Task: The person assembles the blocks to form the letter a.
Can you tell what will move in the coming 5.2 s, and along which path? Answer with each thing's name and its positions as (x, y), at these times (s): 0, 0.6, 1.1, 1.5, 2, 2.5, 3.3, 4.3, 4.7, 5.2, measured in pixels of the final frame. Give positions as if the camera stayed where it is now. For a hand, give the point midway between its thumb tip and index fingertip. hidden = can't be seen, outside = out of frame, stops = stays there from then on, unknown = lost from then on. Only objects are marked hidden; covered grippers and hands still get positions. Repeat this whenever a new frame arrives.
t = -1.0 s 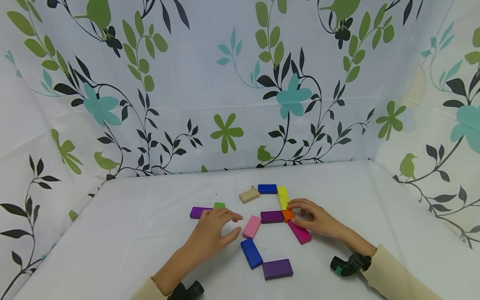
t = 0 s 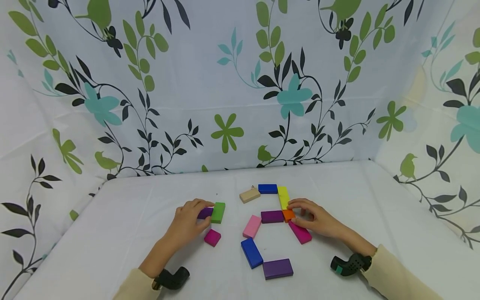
bright purple rectangular block: (203, 213) (201, 214) (200, 216) (199, 214) (201, 213) (208, 210) (225, 215) (253, 213) (267, 216) (281, 223)
left hand: (208, 212) (200, 212) (198, 215) (198, 213) (201, 212) (206, 209) (223, 213) (251, 213) (264, 217) (277, 224)

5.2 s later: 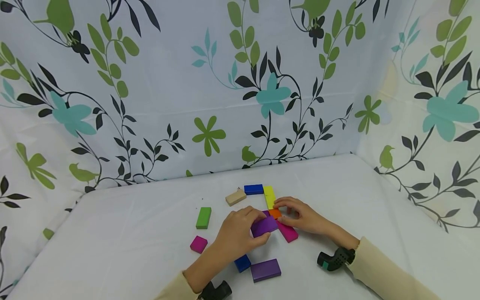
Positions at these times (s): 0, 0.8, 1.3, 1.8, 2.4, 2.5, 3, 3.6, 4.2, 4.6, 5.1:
bright purple rectangular block: (264, 226) (274, 235) (279, 241) (283, 244) (285, 250) (284, 250) (284, 252) stops
left hand: (262, 225) (273, 235) (277, 241) (282, 242) (283, 248) (281, 248) (277, 256) (277, 263) (266, 269) (268, 265) (278, 260)

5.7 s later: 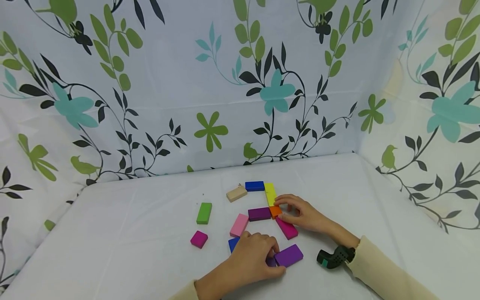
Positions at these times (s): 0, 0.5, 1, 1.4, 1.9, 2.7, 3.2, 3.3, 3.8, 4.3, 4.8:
dark purple rectangular block: (269, 262) (269, 264) (268, 264) (268, 265) (262, 268) stops
left hand: (276, 262) (276, 265) (276, 266) (277, 267) (267, 255) (222, 234) (202, 232) (202, 234) (199, 241) (201, 241) (206, 239)

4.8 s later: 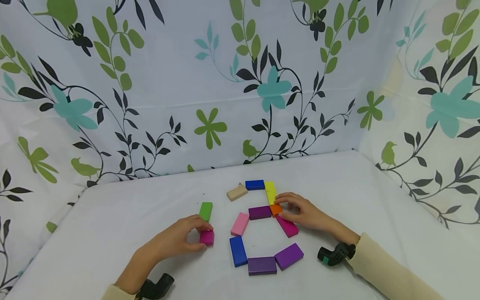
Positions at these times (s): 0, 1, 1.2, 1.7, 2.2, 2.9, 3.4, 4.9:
small magenta square block: (206, 238) (228, 230) (235, 228) (254, 228) (270, 232) (285, 232) (296, 237) (305, 241)
left hand: (207, 238) (227, 231) (233, 230) (253, 230) (269, 233) (281, 233) (292, 237) (298, 242)

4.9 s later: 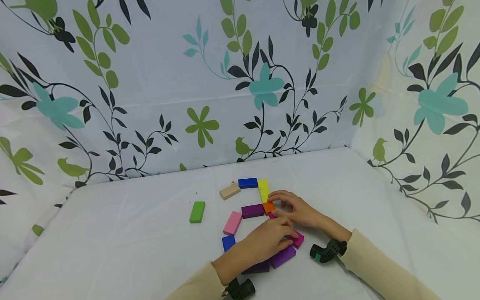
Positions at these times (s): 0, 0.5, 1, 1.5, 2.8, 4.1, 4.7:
left hand: (290, 240) (292, 239) (292, 238) (286, 245) (267, 265) (234, 236) (232, 235)

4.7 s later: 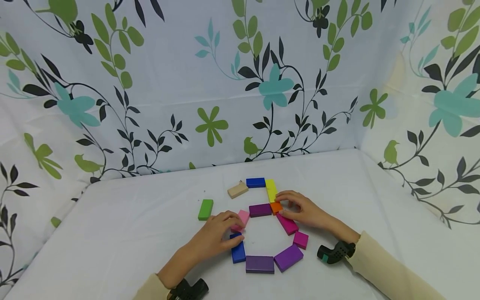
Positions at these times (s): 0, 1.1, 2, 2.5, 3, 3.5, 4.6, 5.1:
right hand: (274, 207) (274, 205) (260, 201) (243, 202) (234, 200) (219, 205) (204, 206) (205, 209)

